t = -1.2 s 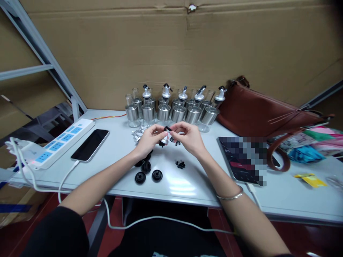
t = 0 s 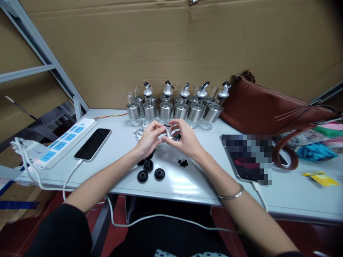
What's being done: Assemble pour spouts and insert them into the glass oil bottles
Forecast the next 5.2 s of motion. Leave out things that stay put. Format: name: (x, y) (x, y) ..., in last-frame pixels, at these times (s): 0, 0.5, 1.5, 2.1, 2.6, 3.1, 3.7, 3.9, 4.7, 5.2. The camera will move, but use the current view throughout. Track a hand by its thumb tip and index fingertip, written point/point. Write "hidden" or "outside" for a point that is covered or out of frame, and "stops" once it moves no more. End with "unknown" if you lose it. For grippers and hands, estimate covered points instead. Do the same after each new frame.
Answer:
silver pour spout: (168, 133) (169, 132) (178, 134) (176, 134) (175, 135) (175, 135) (175, 136) (175, 135) (175, 136) (178, 140)
small black spout lever: (167, 126) (168, 125) (168, 124) (170, 132) (170, 134) (171, 129) (172, 131) (172, 130) (171, 131) (173, 136)
left hand: (167, 127)/(161, 129) (167, 127)/(163, 129) (170, 129)/(169, 134) (172, 130)/(167, 138) (170, 138)/(171, 137) (173, 137)/(169, 135) (173, 130)/(173, 137) (173, 131)/(171, 137) (172, 132)/(173, 132) (173, 135)/(174, 143)
right hand: (163, 138)/(168, 126) (163, 137)/(166, 126) (177, 136)/(174, 111) (174, 135)/(170, 136) (174, 133)/(171, 132) (169, 139)/(168, 118) (167, 137)/(169, 117) (166, 137)/(168, 117) (164, 139)/(168, 118) (168, 141)/(168, 121)

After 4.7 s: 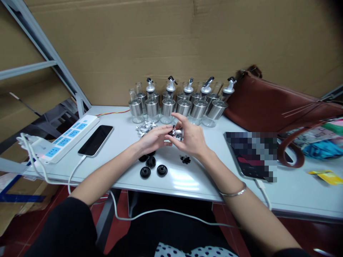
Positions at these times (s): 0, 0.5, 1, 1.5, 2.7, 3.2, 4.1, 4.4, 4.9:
small black spout lever: (174, 128) (175, 133) (175, 131) (176, 132) (176, 131) hidden hidden (170, 153) (168, 147)
left hand: (175, 128)/(175, 129) (176, 132)/(177, 139) (175, 131)/(176, 132) (177, 127)/(184, 148) (174, 130)/(178, 136) (169, 119)/(164, 134) (170, 155)/(169, 149) (169, 152)/(168, 153) (165, 148)/(166, 148)
right hand: (167, 135)/(171, 114) (170, 138)/(171, 118) (168, 138)/(172, 116) (171, 141)/(176, 115) (170, 137)/(172, 127) (167, 139)/(164, 136) (173, 139)/(172, 139) (174, 133)/(172, 127) (174, 134)/(172, 129)

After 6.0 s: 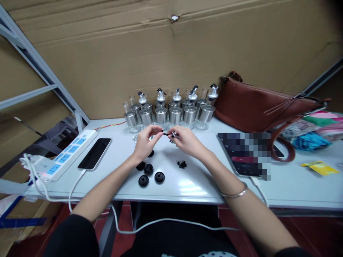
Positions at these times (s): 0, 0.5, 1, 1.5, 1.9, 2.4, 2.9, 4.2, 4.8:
silver pour spout: (174, 135) (174, 135) (173, 137) (174, 137) (174, 137) (171, 140) (168, 146) hidden (187, 128)
glass oil bottle with steel sleeve: (132, 119) (132, 119) (132, 119) (132, 119) (132, 119) (132, 119) (132, 119) (151, 128) (176, 170)
left hand: (162, 134)/(162, 132) (165, 136)/(163, 133) (165, 138)/(167, 138) (166, 140)/(168, 140) (168, 140)/(169, 141) (168, 136)/(165, 140) (167, 140)/(165, 141) (153, 134)/(160, 131) (181, 192)/(186, 177)
right hand: (173, 137)/(167, 137) (174, 137)/(168, 136) (165, 142)/(166, 120) (164, 141)/(165, 120) (164, 140)/(165, 119) (161, 144)/(163, 122) (158, 149)/(159, 133) (183, 126)/(186, 139) (205, 108)/(187, 123)

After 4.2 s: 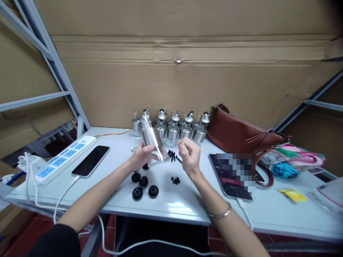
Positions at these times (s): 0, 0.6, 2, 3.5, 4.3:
silver pour spout: hidden (185, 146) (174, 160) hidden (134, 115)
glass oil bottle with steel sleeve: (153, 141) (172, 182) (172, 187) hidden (136, 131)
left hand: (155, 147)/(160, 145) (176, 204)/(180, 191) (176, 210)/(182, 192) unknown
right hand: (181, 144)/(183, 156) (200, 132)/(185, 142) (175, 142)/(176, 157) (155, 162)/(156, 155) (144, 182)/(142, 176)

